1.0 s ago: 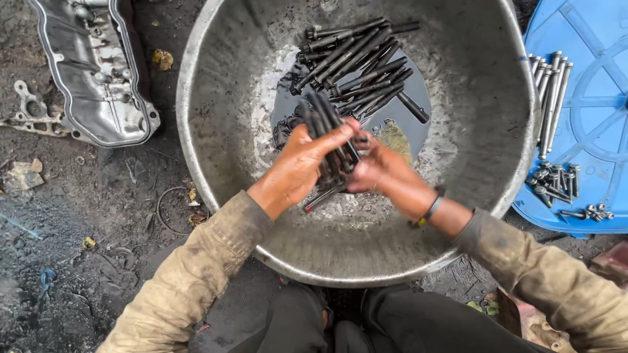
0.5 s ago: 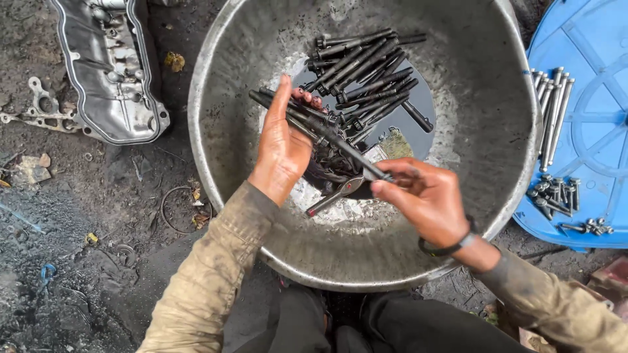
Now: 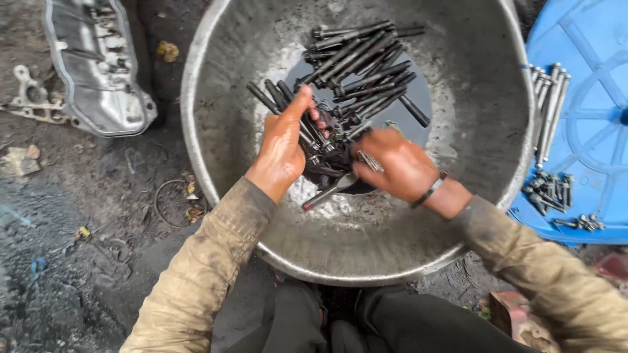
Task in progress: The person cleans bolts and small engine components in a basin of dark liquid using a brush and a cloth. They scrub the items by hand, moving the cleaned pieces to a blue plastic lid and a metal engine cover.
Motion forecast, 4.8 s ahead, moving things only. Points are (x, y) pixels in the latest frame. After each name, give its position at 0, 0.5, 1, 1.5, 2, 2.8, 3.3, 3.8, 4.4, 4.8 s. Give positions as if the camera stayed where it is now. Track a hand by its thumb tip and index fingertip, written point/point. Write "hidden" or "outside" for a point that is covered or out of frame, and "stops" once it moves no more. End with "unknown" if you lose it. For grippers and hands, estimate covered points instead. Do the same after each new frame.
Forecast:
bunch of long dark bolts: (292, 120) (301, 111) (314, 116) (325, 139) (293, 104) (283, 107) (289, 103) (293, 102) (295, 108) (286, 106)
paintbrush with red-tipped handle: (347, 180) (362, 168) (363, 163) (350, 107) (392, 143) (408, 123) (376, 139) (402, 78) (384, 154) (360, 137)
left hand: (307, 92)/(311, 103) (313, 83)/(320, 95) (294, 69)/(322, 88) (307, 87)/(335, 109) (301, 79)/(309, 83) (277, 78)/(289, 98) (292, 79)/(298, 82) (304, 84)/(314, 84) (302, 80)/(308, 84) (295, 87)/(308, 86)
right hand: (357, 174)/(352, 151) (386, 162)/(368, 144) (330, 145)/(327, 126) (338, 97)/(333, 77) (362, 147)/(369, 128) (366, 106)/(384, 91) (369, 135)/(378, 116) (356, 78)/(370, 62) (375, 152)/(378, 135) (325, 131)/(329, 109)

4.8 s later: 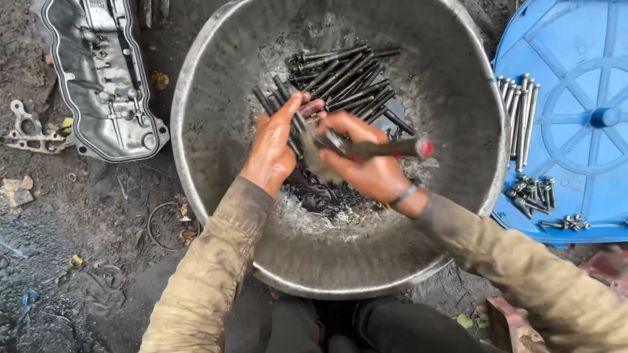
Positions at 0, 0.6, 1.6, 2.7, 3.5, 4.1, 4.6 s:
bunch of long dark bolts: (287, 116) (283, 112) (283, 122) (289, 115) (278, 133) (288, 108) (280, 122)
paintbrush with red-tipped handle: (361, 150) (413, 138) (363, 194) (423, 154) (355, 144) (400, 156) (351, 151)
left hand: (297, 97)/(309, 97) (290, 83)/(294, 85) (295, 101)/(300, 101) (309, 99)/(315, 98) (306, 125)/(320, 124) (302, 102)/(315, 105) (300, 116)/(319, 112)
right hand: (327, 141)/(331, 120) (371, 139)/(376, 118) (329, 179)/(332, 165) (370, 118)/(390, 107) (333, 130)/(341, 119) (352, 138)/(368, 126) (323, 131)/(331, 117)

